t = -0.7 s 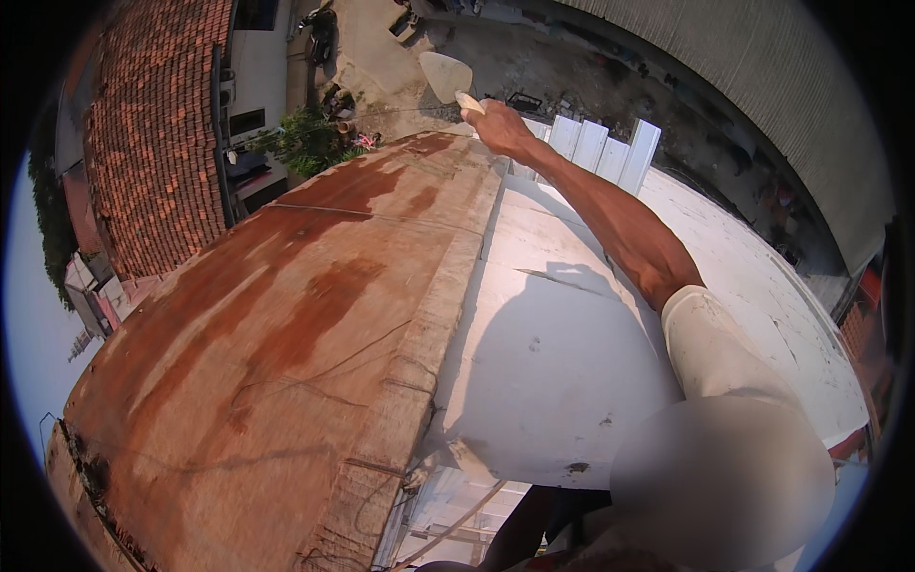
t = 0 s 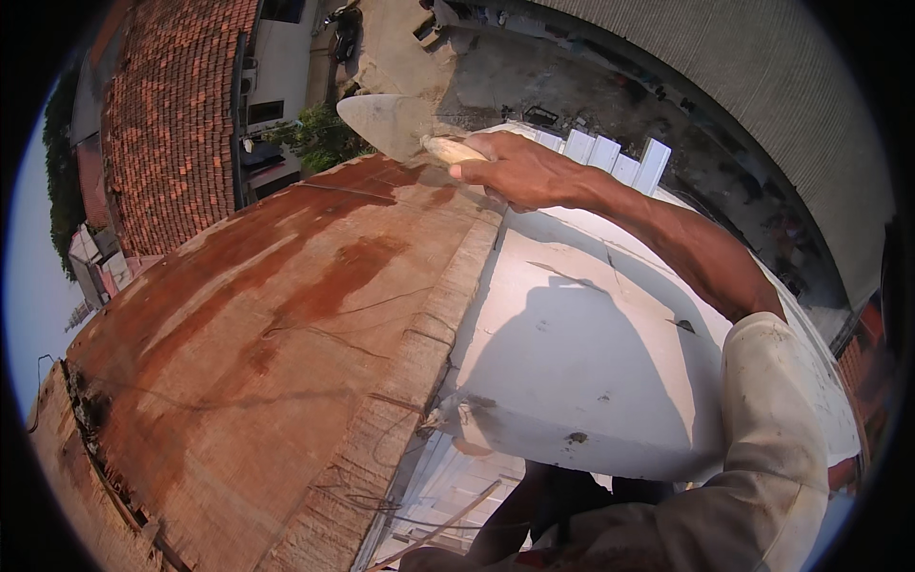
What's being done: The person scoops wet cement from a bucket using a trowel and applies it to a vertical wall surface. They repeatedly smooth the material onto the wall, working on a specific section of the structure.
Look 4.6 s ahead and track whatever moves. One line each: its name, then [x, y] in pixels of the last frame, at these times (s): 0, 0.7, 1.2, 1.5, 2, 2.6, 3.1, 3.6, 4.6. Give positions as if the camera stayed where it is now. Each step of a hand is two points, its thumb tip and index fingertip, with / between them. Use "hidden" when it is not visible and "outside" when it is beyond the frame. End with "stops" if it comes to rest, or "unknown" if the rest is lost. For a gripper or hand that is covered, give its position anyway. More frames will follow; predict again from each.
metal trowel with wooden handle: [403, 132] [364, 197] [439, 169] [457, 105] [444, 146] [495, 166] [458, 111] [449, 194] hidden
left hand: [558, 427]/[538, 418] [559, 427]/[541, 417] [561, 427]/[543, 418] [560, 428]/[542, 420] [562, 430]/[545, 422] [562, 432]/[546, 424] [562, 430]/[546, 423] [548, 430]/[530, 421] [554, 422]/[519, 410]
right hand: [459, 174]/[479, 181] [467, 235]/[471, 218] [483, 166]/[506, 180] [492, 165]/[507, 180] [502, 174]/[517, 192] [517, 149]/[532, 173] [497, 172]/[523, 197] [518, 195]/[543, 219] [505, 234]/[535, 246]

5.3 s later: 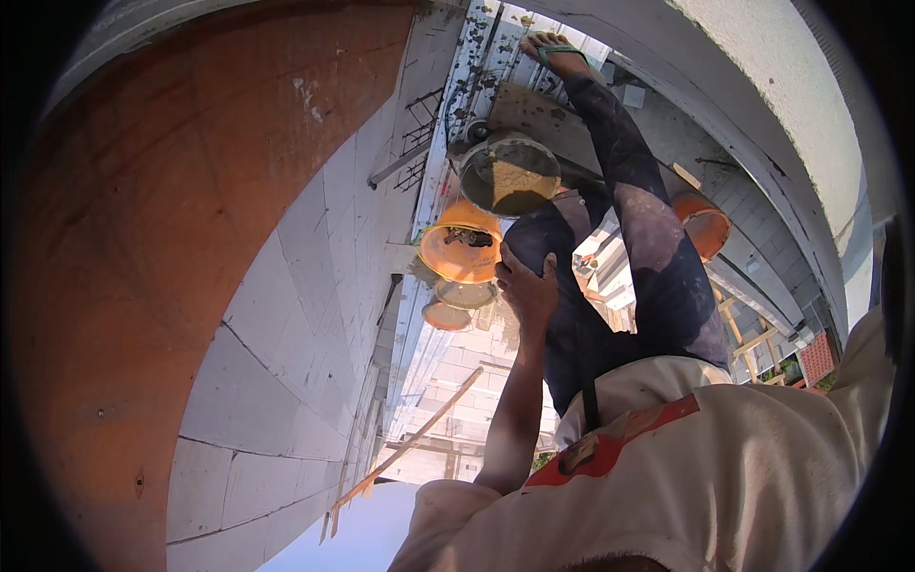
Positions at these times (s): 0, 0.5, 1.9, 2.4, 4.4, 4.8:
metal trowel with wooden handle: hidden [871, 361] [518, 217] [478, 234] [555, 308] [558, 321]
dark bucket of wet cement: [510, 174] [510, 174] [496, 191] [449, 216] [562, 299] [563, 313]
small orange bucket of water: [699, 227] [699, 227] [699, 227] [699, 227] [692, 229] [716, 265]
left hand: [551, 257]/[499, 245] [575, 253]/[524, 248] [611, 286]/[596, 279] [689, 315]/[692, 304] [722, 221]/[713, 209] [721, 269]/[719, 256]
right hand: [634, 66]/[674, 97] [729, 370]/[757, 346] [528, 208]/[520, 178] [480, 227]/[461, 204] [539, 336]/[522, 341] [542, 345]/[519, 345]

